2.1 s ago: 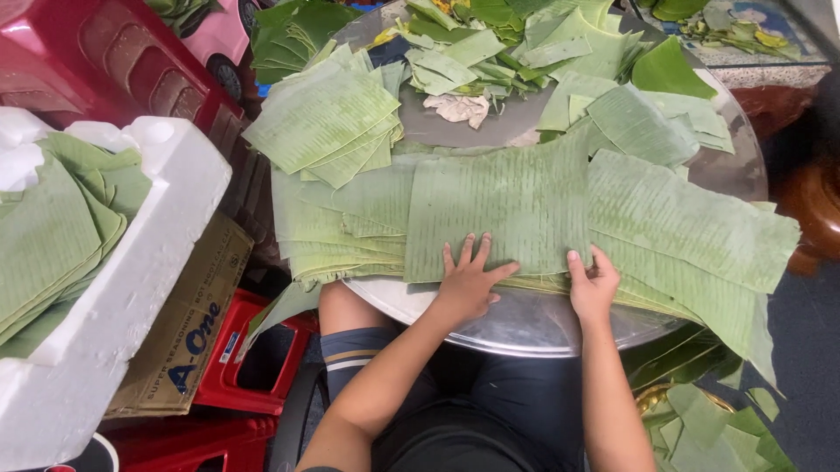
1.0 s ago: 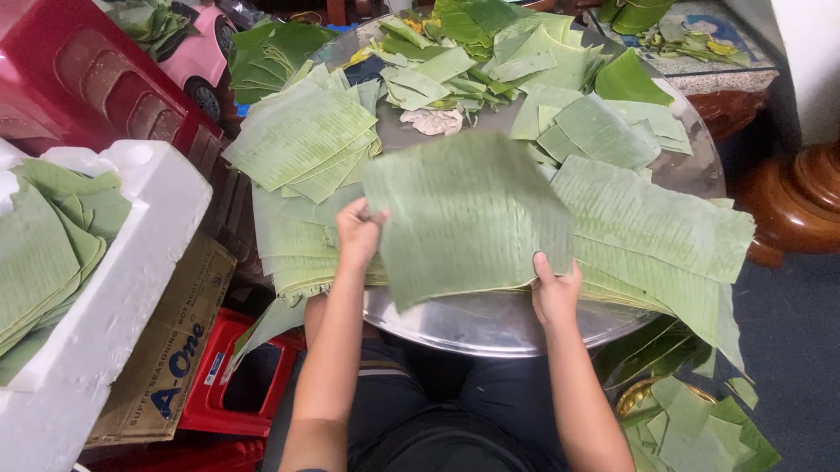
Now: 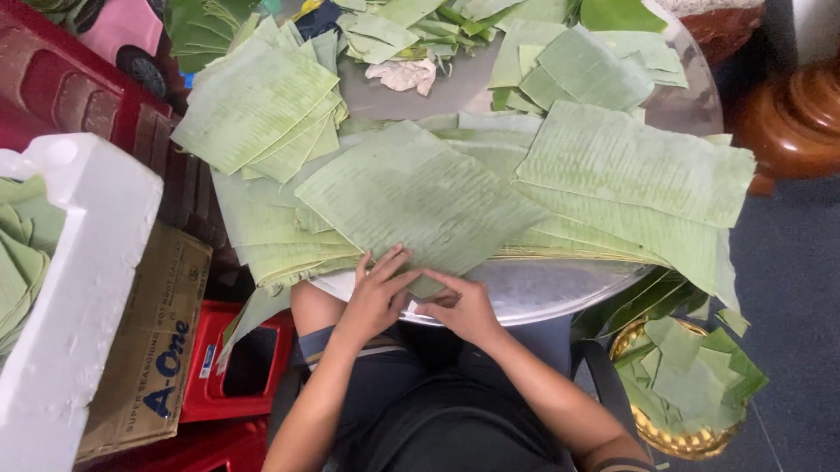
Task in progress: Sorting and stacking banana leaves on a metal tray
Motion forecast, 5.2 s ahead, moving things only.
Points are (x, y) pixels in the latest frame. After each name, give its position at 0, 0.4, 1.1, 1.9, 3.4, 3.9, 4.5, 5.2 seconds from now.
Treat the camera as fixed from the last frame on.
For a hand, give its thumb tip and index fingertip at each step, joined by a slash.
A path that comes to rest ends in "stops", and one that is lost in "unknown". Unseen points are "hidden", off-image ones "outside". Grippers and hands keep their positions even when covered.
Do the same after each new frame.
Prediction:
wide banana leaf sheet: (417, 203) (421, 204) (435, 199) (439, 196) (434, 197) (438, 198) (436, 198) (410, 212)
left hand: (404, 295)/(425, 272) (419, 281)/(429, 272) (421, 264)/(424, 253) (468, 282)/(485, 252) (467, 281)/(481, 257) (460, 282)/(481, 255) stops
right hand: (418, 309)/(426, 269) (453, 284)/(453, 263) (495, 267)/(500, 233) (507, 254)/(556, 215) (505, 259)/(550, 223) (496, 261)/(514, 244) (497, 262)/(513, 247) (504, 255)/(525, 235)

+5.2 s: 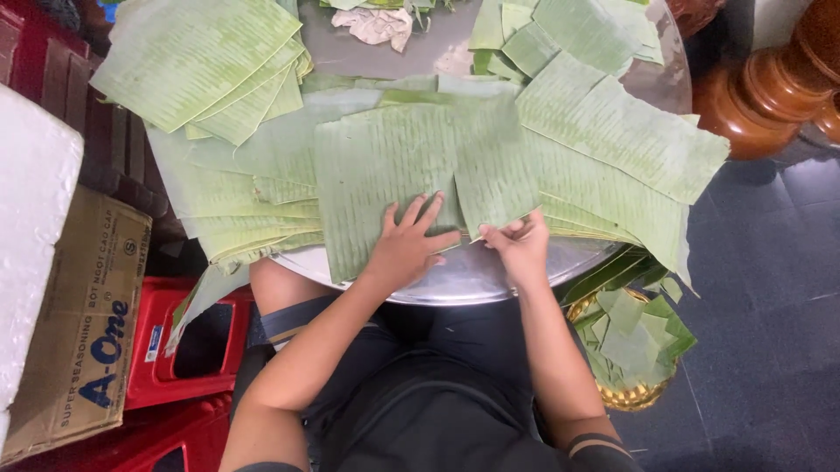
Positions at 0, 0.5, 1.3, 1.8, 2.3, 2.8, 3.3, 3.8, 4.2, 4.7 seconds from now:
wide banana leaf sheet: (390, 184) (385, 183) (383, 185) (375, 178) (265, 62) (198, 31) (200, 40) stops
narrow banana leaf strip: (496, 168) (747, 137) (487, 193) (595, 43) (550, 43) stops
long ragged banana leaf piece: (621, 127) (621, 127) (621, 127) (621, 127) (621, 127) (621, 127) (621, 127) (621, 127) (648, 118) (473, 161)
left hand: (441, 261)/(460, 235) (423, 252)/(453, 225) (328, 251)/(294, 214) (305, 233)/(305, 218) (174, 120)/(179, 113) (179, 100)/(152, 77) (352, 137)/(340, 109) (388, 114)/(388, 94) (350, 150)/(353, 131) (357, 186)/(325, 155)
right hand: (485, 230)/(507, 210) (610, 256)/(676, 210) (494, 242)/(492, 249) (579, 82)/(576, 97) (520, 203)/(512, 187) (524, 239)/(516, 223) (545, 186)/(557, 171) (516, 177)/(517, 164) (534, 134)/(536, 134) (413, 251)/(415, 239)

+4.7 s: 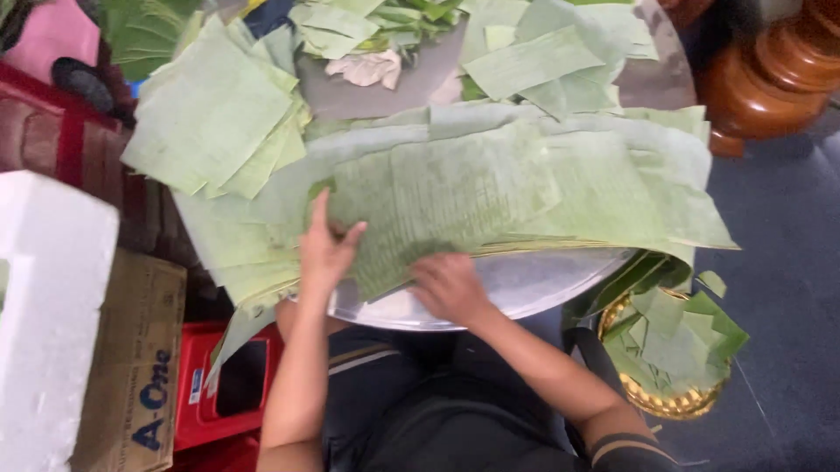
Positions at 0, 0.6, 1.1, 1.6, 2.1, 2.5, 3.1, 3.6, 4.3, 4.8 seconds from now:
long ragged banana leaf piece: (446, 199) (448, 201) (506, 219) (563, 264) (539, 263) (547, 255) (606, 99) (561, 52) stops
short rectangular banana leaf piece: hidden hidden hidden (474, 250) (470, 244) (472, 237) (427, 191) (454, 152) (504, 78) (504, 78)
slim banana leaf piece: hidden hidden (363, 211) (371, 221) (383, 218) (383, 218) (383, 218) (383, 218) (362, 202) (373, 192)
left hand: (359, 224)/(328, 198) (392, 227)/(392, 211) (390, 218)/(389, 190) (405, 221)/(388, 186) (443, 248)/(429, 234) (433, 228)/(429, 231) (384, 205)/(378, 193) (402, 189)/(397, 170) (389, 198)/(381, 172) (318, 179)/(302, 158)
right hand: (419, 280)/(419, 268) (520, 196)/(535, 179) (552, 261)/(578, 232) (584, 288)/(595, 275) (539, 294)/(542, 287) (571, 275)/(578, 269) (645, 113)/(667, 126) (457, 199)/(461, 189) (595, 260)/(605, 247) (408, 194)/(423, 175)

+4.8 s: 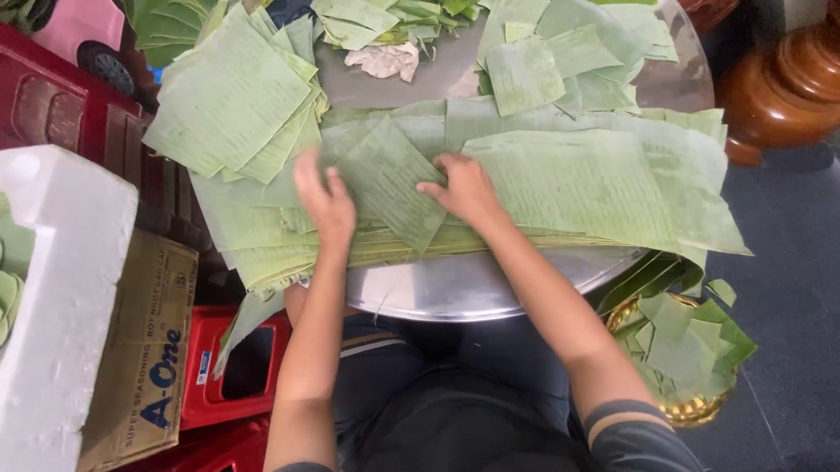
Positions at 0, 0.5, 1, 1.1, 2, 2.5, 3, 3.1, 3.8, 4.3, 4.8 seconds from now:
slim banana leaf piece: (391, 181) (364, 166) (366, 165) (367, 162) (375, 176) (419, 171) (549, 64) stops
tapered banana leaf sheet: (564, 184) (564, 184) (564, 184) (564, 184) (564, 184) (564, 184) (559, 180) (567, 183) (481, 182) (435, 196) (457, 212)
left hand: (333, 171)/(319, 150) (441, 184)/(447, 164) (454, 212)/(467, 188) (455, 213)/(468, 189) (418, 224)/(421, 211) (372, 259)/(373, 251) (471, 182)/(447, 154) (475, 187)/(459, 154) (342, 199)/(328, 191) (320, 217)/(313, 212) (408, 257)/(408, 235)
right hand: (422, 188)/(436, 170) (406, 259)/(402, 255) (402, 263)/(409, 263) (404, 261)/(412, 262) (546, 236)/(530, 223) (486, 175)/(482, 171) (578, 181)/(609, 167) (618, 204)/(668, 183) (564, 212)/(567, 203) (541, 217)/(543, 209) (547, 228)/(547, 214)

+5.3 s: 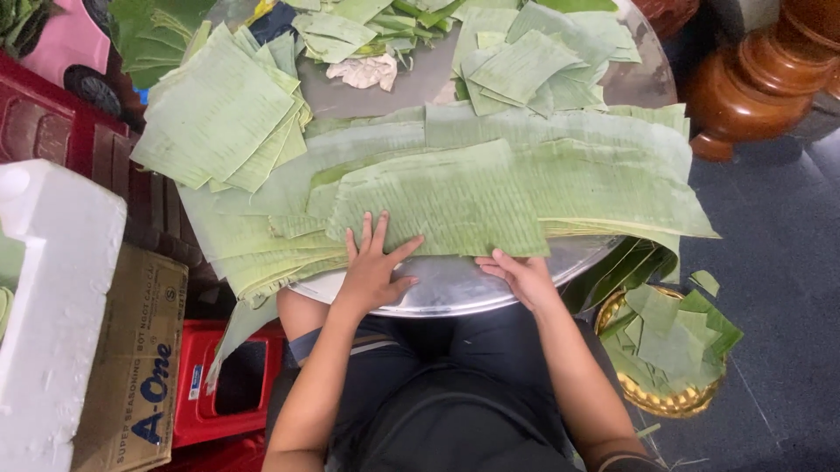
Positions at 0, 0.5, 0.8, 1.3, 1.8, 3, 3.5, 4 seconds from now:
tapered banana leaf sheet: (440, 203) (440, 201) (432, 200) (314, 110) (230, 100) (237, 105) stops
long banana leaf with rib: hidden hidden hidden (491, 172) (491, 172) (484, 185) (471, 180) (497, 167)
left hand: (416, 280)/(424, 239) (393, 241)/(381, 208) (349, 214)/(317, 182) (204, 135)/(178, 118) (218, 164)/(180, 147) (378, 267)/(404, 221) (393, 263)/(398, 224) (377, 197)/(387, 179)
right hand: (495, 257)/(497, 241) (496, 247)/(494, 249) (494, 248)/(489, 255) (395, 154)/(387, 168) (386, 163)/(387, 144) (473, 214)/(457, 232) (461, 211)/(439, 231) (518, 206)/(496, 218)

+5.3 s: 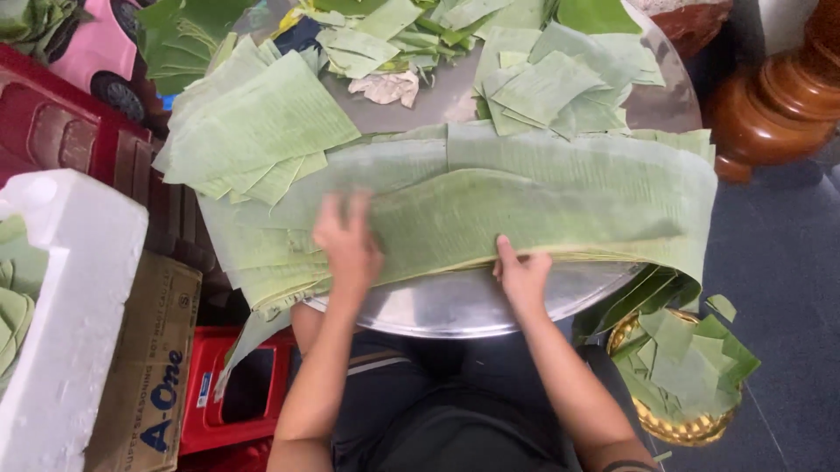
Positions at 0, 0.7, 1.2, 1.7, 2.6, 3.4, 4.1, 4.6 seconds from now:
long banana leaf with rib: (505, 220) (531, 195) (600, 314) (466, 209) (446, 208) (534, 271) (461, 236) (408, 212)
left hand: (377, 234)/(361, 196) (422, 245)/(419, 221) (416, 234)/(413, 201) (385, 234)/(338, 181) (450, 287)/(449, 243) (436, 230)/(440, 203) (433, 259)/(373, 187) (389, 222)/(403, 202)
right hand: (502, 242)/(502, 256) (523, 231)/(515, 246) (628, 345)/(623, 352) (458, 246)/(459, 255) (468, 237)/(469, 244) (496, 310)/(490, 320) (472, 275)/(479, 286) (447, 204)/(448, 209)

